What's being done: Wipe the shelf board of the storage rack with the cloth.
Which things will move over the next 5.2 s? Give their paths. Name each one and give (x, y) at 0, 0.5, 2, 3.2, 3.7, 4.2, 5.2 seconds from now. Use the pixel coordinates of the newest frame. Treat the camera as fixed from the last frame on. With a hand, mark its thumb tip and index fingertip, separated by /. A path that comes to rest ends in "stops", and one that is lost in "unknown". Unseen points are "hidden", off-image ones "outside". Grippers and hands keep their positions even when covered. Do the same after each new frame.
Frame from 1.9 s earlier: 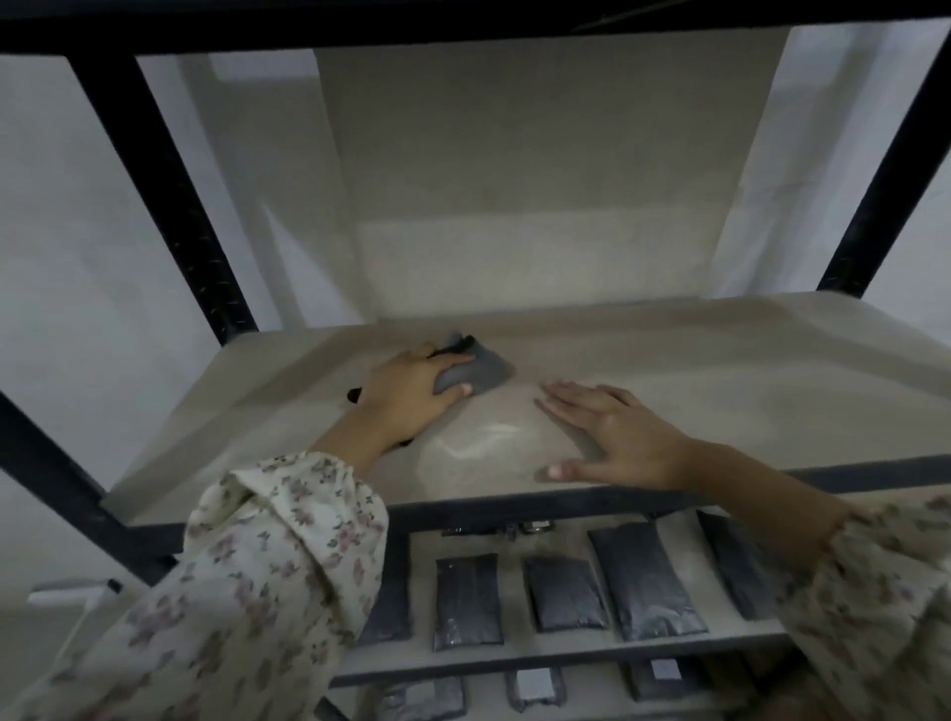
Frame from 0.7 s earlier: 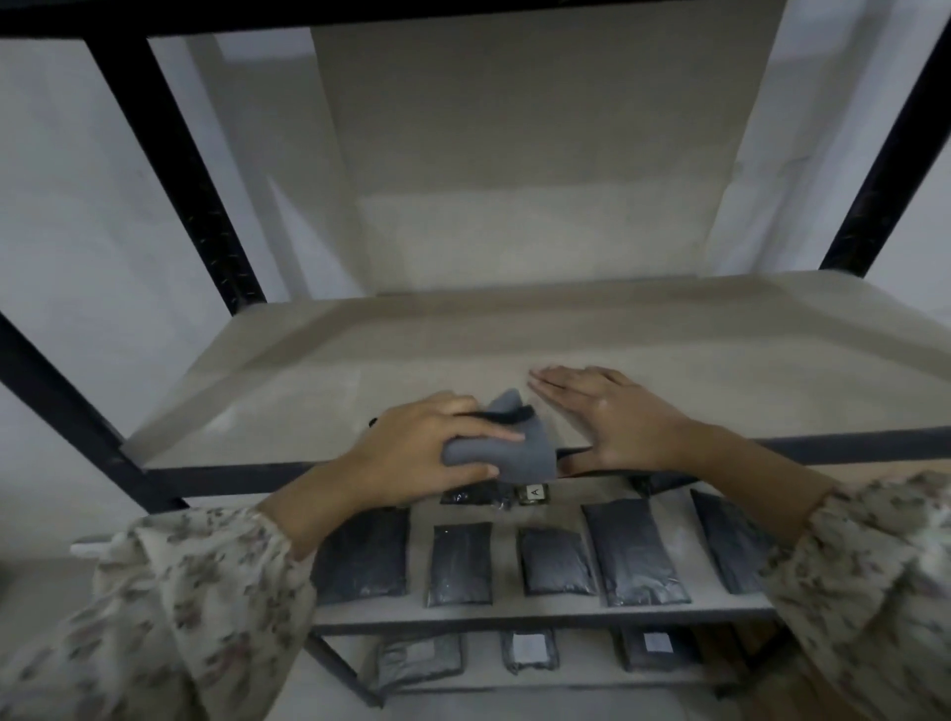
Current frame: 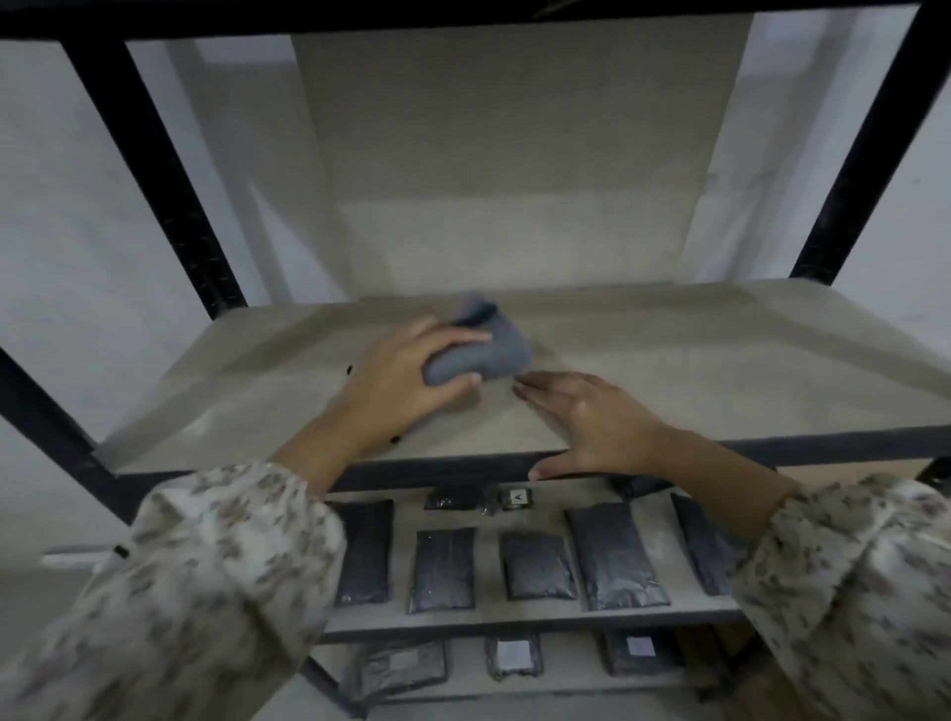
gray cloth with black trim: (473, 351) (484, 368) (604, 348) (426, 301) (375, 286) (347, 296) (318, 408)
left hand: (479, 379)/(486, 339) (494, 392)/(498, 352) (375, 397)/(379, 378) (293, 384)/(308, 356) (293, 383)/(309, 355) (287, 385)/(307, 360) (244, 413)/(274, 380)
right hand: (528, 473)/(517, 379) (606, 472)/(575, 372) (580, 364)/(603, 332) (417, 296)/(433, 278) (370, 298)/(363, 278) (336, 307)/(335, 274) (322, 412)/(295, 376)

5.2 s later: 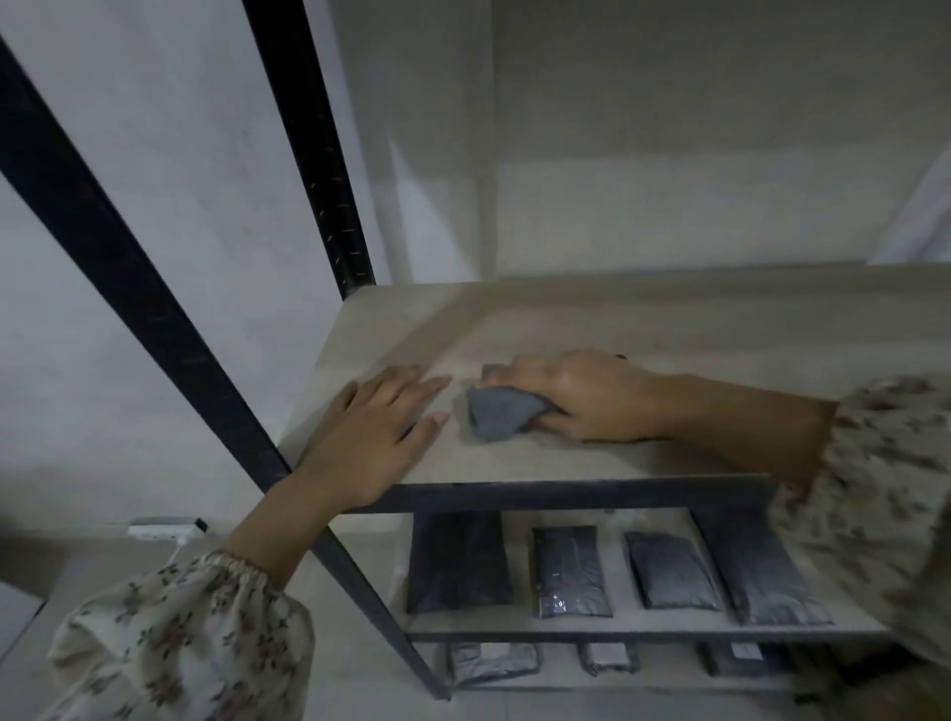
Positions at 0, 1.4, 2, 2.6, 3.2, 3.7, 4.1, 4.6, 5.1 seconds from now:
gray cloth with black trim: (513, 409) (495, 397) (493, 344) (441, 338) (389, 268) (366, 290) (419, 356) (373, 334) (318, 351)
left hand: (439, 415)/(449, 373) (435, 410)/(447, 372) (437, 395)/(438, 357) (433, 387)/(431, 348) (430, 387)/(429, 348) (434, 388)/(430, 352) (354, 352)/(370, 345) (336, 283)/(369, 305) (324, 393)/(322, 339)
right hand: (520, 414)/(480, 370) (500, 409)/(473, 361) (498, 346)/(507, 318) (430, 328)/(429, 306) (385, 285)/(387, 266) (350, 297)/(342, 286) (394, 367)/(362, 348) (347, 286)/(377, 283) (492, 405)/(491, 342)

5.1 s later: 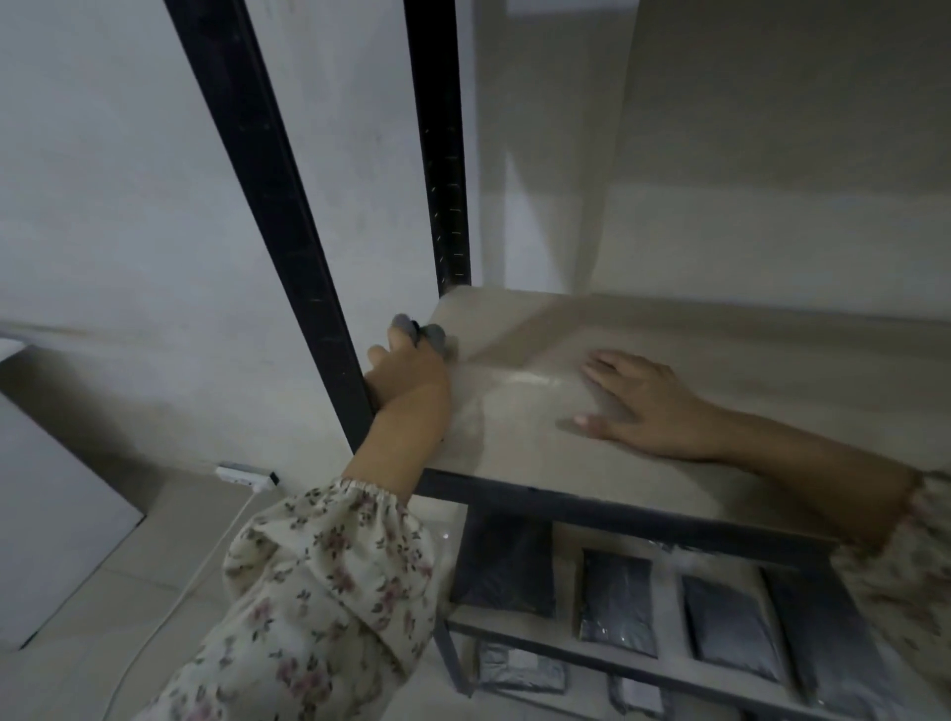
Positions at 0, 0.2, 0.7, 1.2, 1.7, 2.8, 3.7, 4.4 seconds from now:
gray cloth with black trim: (416, 342) (439, 364) (439, 383) (414, 380) (445, 374) (453, 326) (533, 338) (548, 342)
left hand: (416, 382)/(421, 332) (450, 385)/(448, 340) (454, 402)/(440, 348) (426, 398)/(413, 351) (459, 389)/(451, 343) (458, 340)/(457, 311) (502, 338)/(490, 322) (461, 414)/(466, 375)
right hand: (578, 421)/(578, 358) (586, 434)/(578, 361) (587, 427)/(576, 362) (584, 426)/(575, 365) (579, 421)/(573, 363) (577, 423)/(573, 364) (493, 323)/(490, 334) (510, 324)/(506, 286)

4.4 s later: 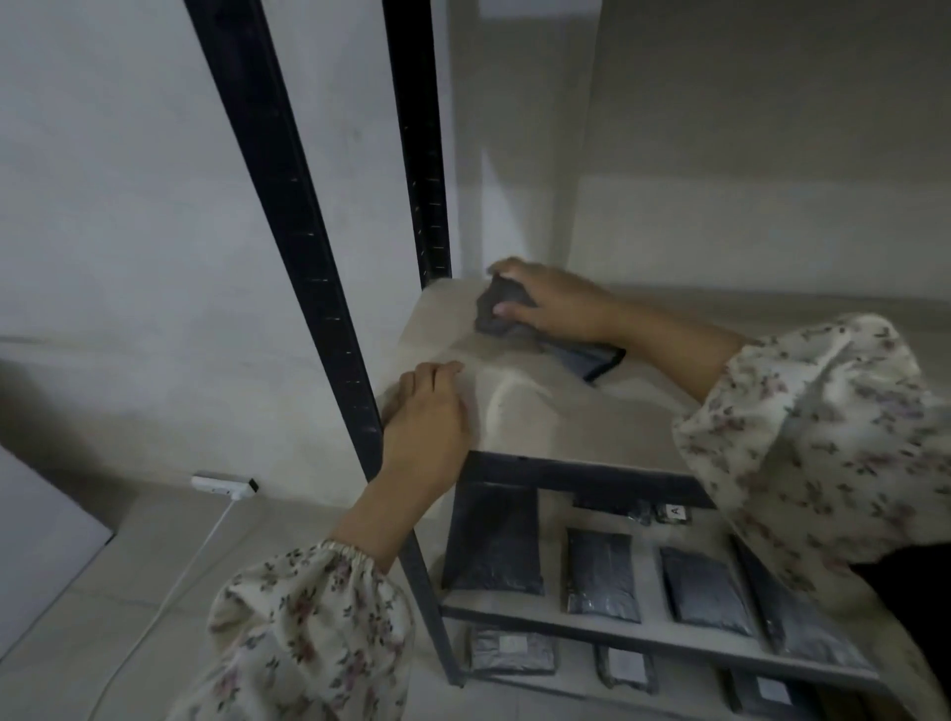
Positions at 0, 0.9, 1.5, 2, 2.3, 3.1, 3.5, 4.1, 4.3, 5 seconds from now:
gray cloth with black trim: (529, 324) (512, 344) (484, 383) (442, 405) (417, 389) (555, 372) (530, 418) (587, 373) (547, 433) (511, 409)
left hand: (450, 394)/(453, 358) (388, 380)/(368, 322) (365, 390)/(378, 331) (426, 401)/(390, 343) (422, 403)/(389, 344) (471, 368)/(466, 335) (478, 377)/(479, 338) (484, 505)/(468, 399) (485, 494)/(470, 400) (460, 474)/(458, 424)
right hand: (494, 308)/(488, 273) (482, 352)/(489, 347) (476, 403)/(468, 395) (451, 423)/(430, 418) (415, 394)/(397, 377) (538, 382)/(528, 368) (541, 435)/(517, 423) (584, 388)/(581, 370) (548, 455)/(526, 431) (508, 426)/(487, 396)

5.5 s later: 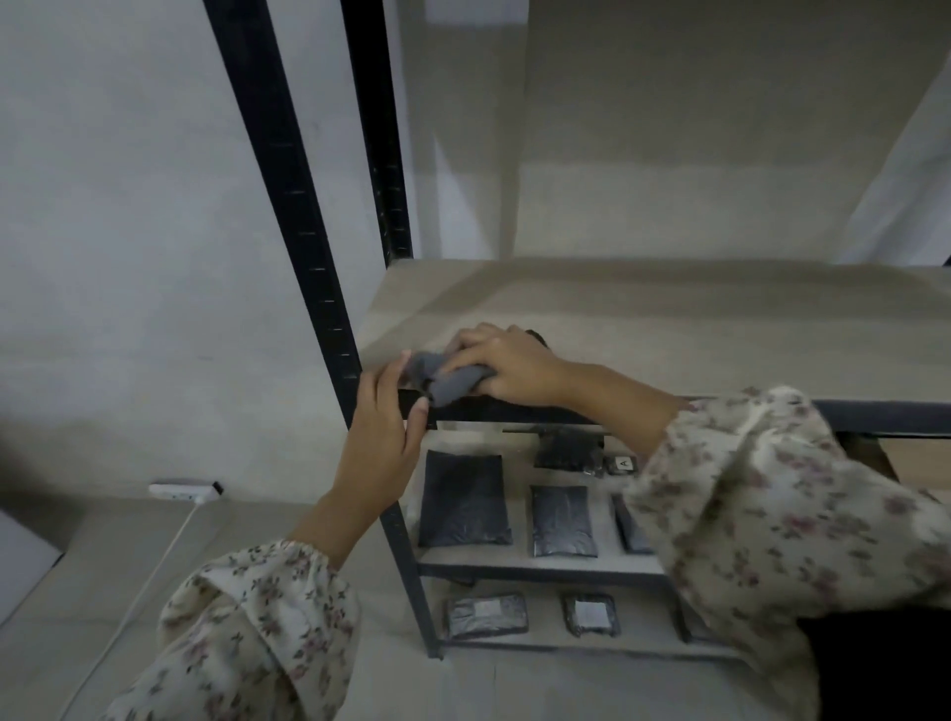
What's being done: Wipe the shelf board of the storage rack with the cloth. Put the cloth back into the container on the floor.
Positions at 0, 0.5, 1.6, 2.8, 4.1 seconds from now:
gray cloth with black trim: (456, 376) (540, 391) outside outside outside
left hand: (422, 394)/(406, 353) (493, 418)/(485, 386) outside outside outside
right hand: (465, 386)/(434, 374) (551, 405)/(513, 392) outside outside outside

